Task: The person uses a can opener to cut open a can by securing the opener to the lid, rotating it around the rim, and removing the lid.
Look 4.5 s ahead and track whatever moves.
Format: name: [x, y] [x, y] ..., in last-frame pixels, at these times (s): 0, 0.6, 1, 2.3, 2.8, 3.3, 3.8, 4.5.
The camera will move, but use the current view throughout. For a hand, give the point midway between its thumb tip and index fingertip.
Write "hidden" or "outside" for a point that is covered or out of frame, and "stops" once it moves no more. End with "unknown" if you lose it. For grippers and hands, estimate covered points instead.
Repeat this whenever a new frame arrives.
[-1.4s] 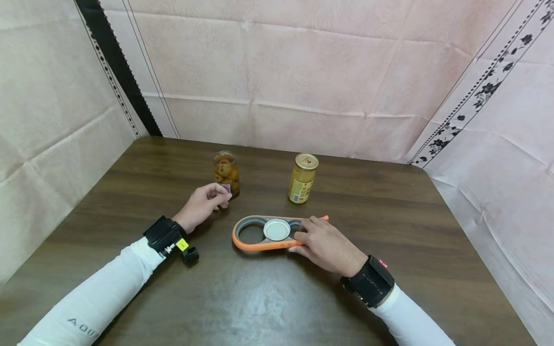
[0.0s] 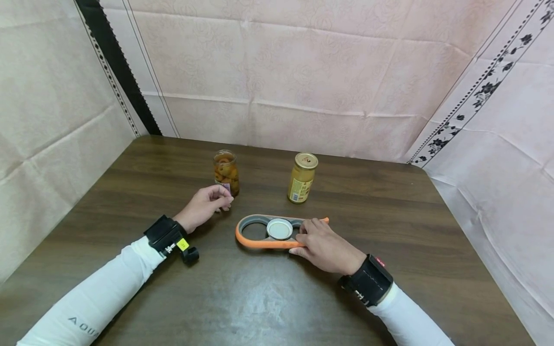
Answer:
orange and gray jar opener: [277, 232] [277, 232] [276, 228] [277, 227] [281, 222] [284, 220] [282, 223] [282, 231]
left hand: [229, 199] [229, 199] [229, 199] [242, 207] [248, 209] [254, 209] [262, 205] [272, 197]
right hand: [294, 252] [293, 252] [292, 245] [296, 221] [297, 221] [294, 229] [300, 230] [301, 225]

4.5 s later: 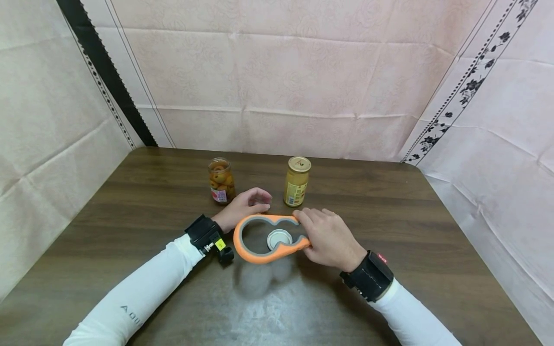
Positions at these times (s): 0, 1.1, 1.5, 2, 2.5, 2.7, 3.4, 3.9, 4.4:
orange and gray jar opener: [279, 235] [280, 243] [280, 246] [280, 248] [280, 250] stops
left hand: [268, 201] [280, 191] [287, 186] [291, 184] [297, 181] [298, 181] [300, 182] [297, 185] [292, 188]
right hand: [297, 227] [294, 234] [292, 234] [291, 236] [291, 237] [290, 237] [290, 237] [290, 239] [289, 242]

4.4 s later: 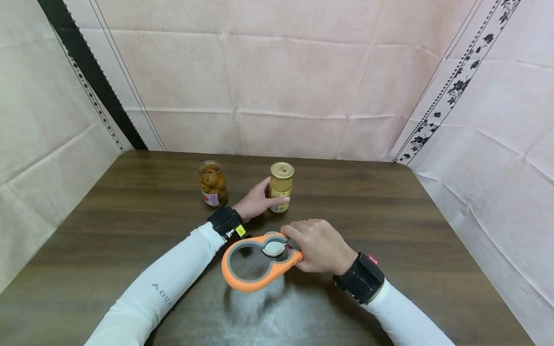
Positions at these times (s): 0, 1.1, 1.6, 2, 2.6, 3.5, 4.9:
yellow jar with gold lid: [280, 187] [270, 193] [269, 193] [268, 195] [266, 196] [261, 200] [252, 210]
left hand: [285, 189] [274, 195] [274, 195] [272, 197] [270, 198] [266, 203] [257, 213]

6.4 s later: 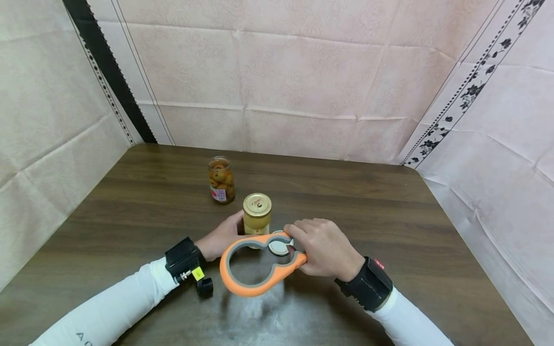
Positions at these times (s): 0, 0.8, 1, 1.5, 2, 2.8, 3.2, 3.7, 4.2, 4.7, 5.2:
orange and gray jar opener: [274, 257] [274, 247] [275, 239] [274, 228] [271, 220] stops
yellow jar with gold lid: [257, 219] [262, 228] [264, 231] [267, 236] stops
left hand: [260, 224] [268, 235] [275, 237] [280, 235] [277, 240] [277, 240] stops
right hand: [286, 241] [288, 234] [289, 229] [294, 220] [296, 216] [286, 209] [285, 206] [286, 207] [287, 212] [290, 216] [290, 218]

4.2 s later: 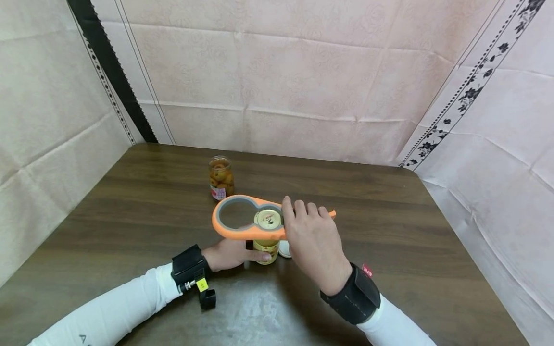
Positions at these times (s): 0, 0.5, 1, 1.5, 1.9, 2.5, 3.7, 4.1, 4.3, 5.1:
right hand: [287, 212] [290, 215] [289, 217] [293, 224] [296, 225] [294, 224] [291, 221] [291, 221] [292, 219] [292, 214]

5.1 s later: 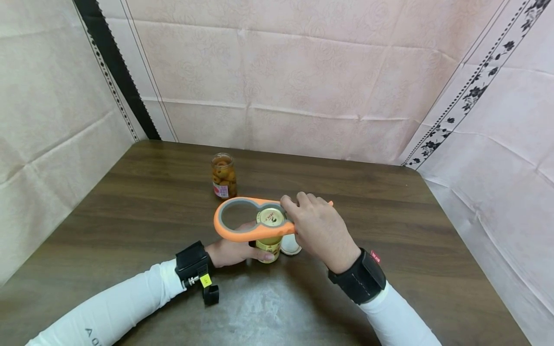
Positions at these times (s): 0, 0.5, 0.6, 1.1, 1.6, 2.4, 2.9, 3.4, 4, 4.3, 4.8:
right hand: [294, 211] [295, 208] [295, 207] [294, 207] [290, 206] [288, 207] [286, 204] [284, 202] [280, 200] stops

